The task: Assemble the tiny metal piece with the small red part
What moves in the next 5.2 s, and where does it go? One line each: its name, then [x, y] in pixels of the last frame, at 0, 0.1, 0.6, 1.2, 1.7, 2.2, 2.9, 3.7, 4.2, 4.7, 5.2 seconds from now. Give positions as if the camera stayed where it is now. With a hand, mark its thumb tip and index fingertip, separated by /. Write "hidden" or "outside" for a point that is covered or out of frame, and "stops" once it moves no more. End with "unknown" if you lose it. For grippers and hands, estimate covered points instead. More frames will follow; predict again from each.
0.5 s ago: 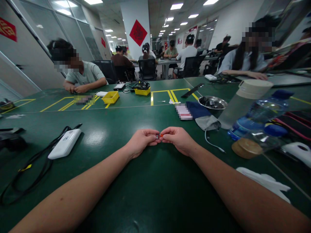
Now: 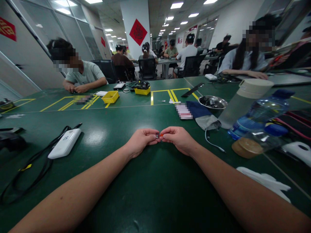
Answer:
left hand: [158, 137]/[161, 133] [158, 137]/[160, 133] [156, 137]/[158, 132] [154, 130]/[159, 132] [155, 131]/[160, 132] [157, 136]/[161, 132] [157, 136]/[160, 132] [156, 135]/[159, 132] [158, 139]/[158, 136] [159, 141]/[159, 137] [156, 139]/[157, 135]
right hand: [162, 137]/[161, 134] [162, 137]/[161, 134] [162, 137]/[162, 135] [164, 133]/[162, 134] [164, 131]/[163, 134] [162, 137]/[162, 135] stops

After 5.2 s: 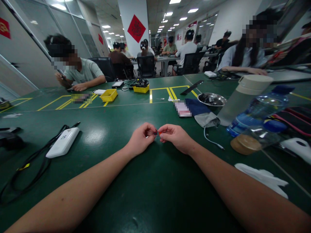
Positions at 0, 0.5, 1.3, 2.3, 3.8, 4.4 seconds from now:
right hand: [160, 137]/[159, 133] [161, 134]/[161, 131] [162, 133]/[163, 131] [164, 130]/[164, 129] [164, 133]/[163, 129] [163, 134]/[162, 130]

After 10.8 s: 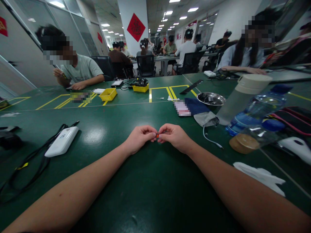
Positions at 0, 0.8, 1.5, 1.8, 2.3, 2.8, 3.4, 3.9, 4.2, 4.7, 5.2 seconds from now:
left hand: [156, 135]/[157, 135] [152, 125]/[157, 131] [147, 124]/[149, 124] [151, 126]/[152, 127] [155, 135]/[154, 134] [107, 126]/[105, 128] [111, 114]/[120, 116] [156, 148]/[156, 139] [150, 139]/[153, 138] [155, 142]/[155, 139] [156, 139]/[158, 131]
right hand: [158, 137]/[159, 134] [158, 138]/[155, 130] [158, 138]/[155, 125] [157, 138]/[154, 127] [157, 140]/[153, 131] [157, 140]/[153, 136] [157, 140]/[154, 138] [164, 141]/[157, 138] [163, 138]/[157, 136] [160, 138]/[156, 138] [159, 133]/[159, 133]

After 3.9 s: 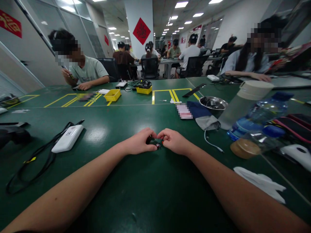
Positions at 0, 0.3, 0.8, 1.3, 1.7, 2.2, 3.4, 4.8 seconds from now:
small red part: hidden [160, 141] [159, 138] [160, 136] stops
left hand: [158, 149]/[158, 140] [152, 140]/[155, 139] [157, 143]/[157, 140] [158, 140]/[160, 132] [157, 138]/[160, 132] [158, 138]/[160, 132] [157, 136]/[159, 132] [157, 135]/[159, 131]
right hand: [166, 142]/[159, 140] [165, 139]/[160, 137] [162, 139]/[158, 139] [161, 135]/[161, 134] [163, 136]/[161, 134] [162, 136]/[160, 134] [162, 138]/[162, 135] [164, 135]/[162, 133]

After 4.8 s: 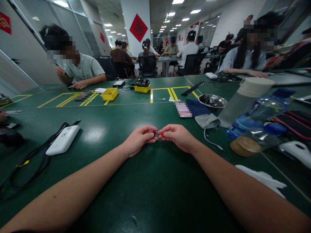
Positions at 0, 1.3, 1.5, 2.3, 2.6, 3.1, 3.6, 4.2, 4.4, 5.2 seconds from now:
left hand: [156, 135]/[157, 130] [155, 134]/[159, 130] [153, 133]/[158, 130] [155, 134]/[159, 129] [152, 129]/[158, 128] [154, 136]/[159, 129] [156, 135]/[158, 131] [157, 135]/[157, 131] [155, 134]/[157, 132] [158, 140]/[157, 136]

